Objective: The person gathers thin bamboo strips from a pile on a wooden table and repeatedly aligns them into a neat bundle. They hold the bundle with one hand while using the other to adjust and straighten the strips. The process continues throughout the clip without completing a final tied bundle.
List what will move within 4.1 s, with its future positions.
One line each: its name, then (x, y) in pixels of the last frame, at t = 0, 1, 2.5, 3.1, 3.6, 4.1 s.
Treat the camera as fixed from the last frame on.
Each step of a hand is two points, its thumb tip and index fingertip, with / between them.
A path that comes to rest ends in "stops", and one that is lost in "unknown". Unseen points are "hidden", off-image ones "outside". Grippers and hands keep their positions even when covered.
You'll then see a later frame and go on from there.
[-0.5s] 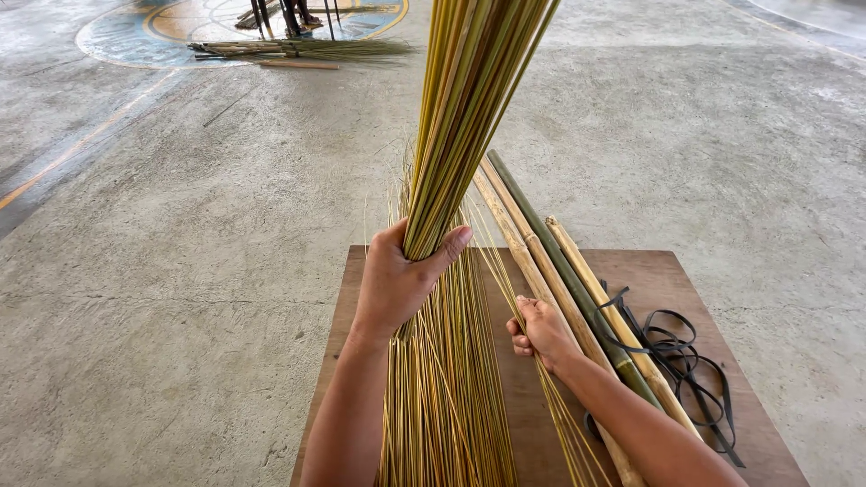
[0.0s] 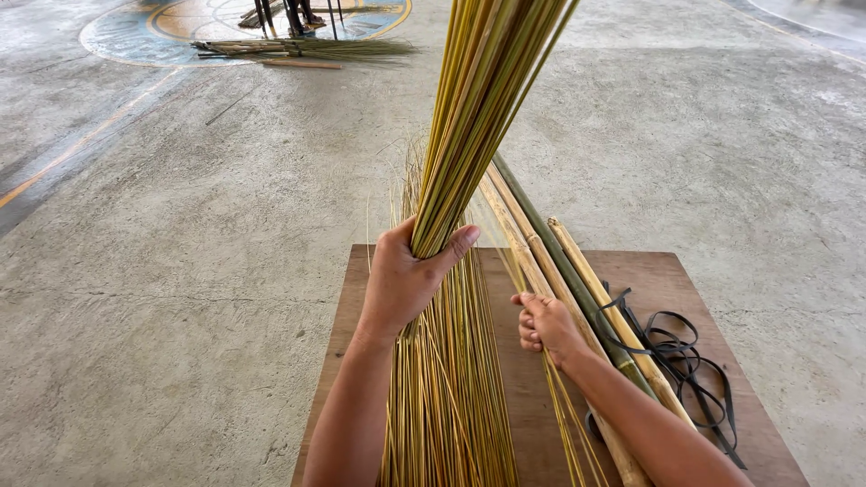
thick bundle of thin bamboo strips: (471, 115) (579, 123) (630, 109) (558, 114) (572, 125) (499, 130)
left hand: (471, 235)/(461, 248) (567, 280)/(556, 266) (493, 353)/(497, 288) (574, 289)/(562, 291) (567, 292)/(555, 295) (544, 272)/(522, 305)
right hand: (527, 295)/(516, 303) (560, 158)/(554, 179) (541, 237)/(548, 252) (517, 307)/(535, 269) (501, 320)/(522, 289) (483, 344)/(485, 321)

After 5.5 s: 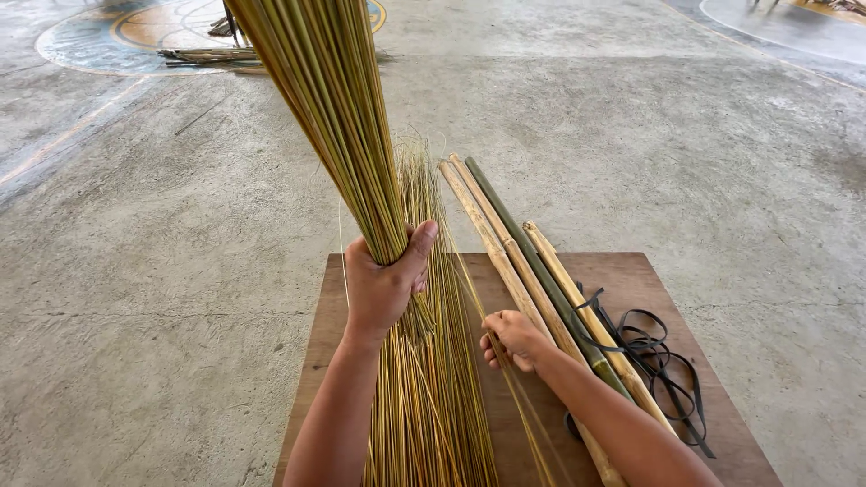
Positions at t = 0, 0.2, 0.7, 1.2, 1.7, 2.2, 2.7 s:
thick bundle of thin bamboo strips: (341, 129) (352, 128) (358, 132) (360, 129) (366, 129) (367, 134) (371, 137)
small bunch of thin bamboo strips: (492, 338) (497, 338) (514, 333) (506, 331) (500, 338) (497, 341) (493, 336)
right hand: (485, 320)/(486, 326) (480, 321)/(483, 327) (503, 293)/(498, 305) (491, 305)/(490, 312) (474, 338)/(485, 354) (476, 330)/(480, 338) (487, 314)/(487, 313)

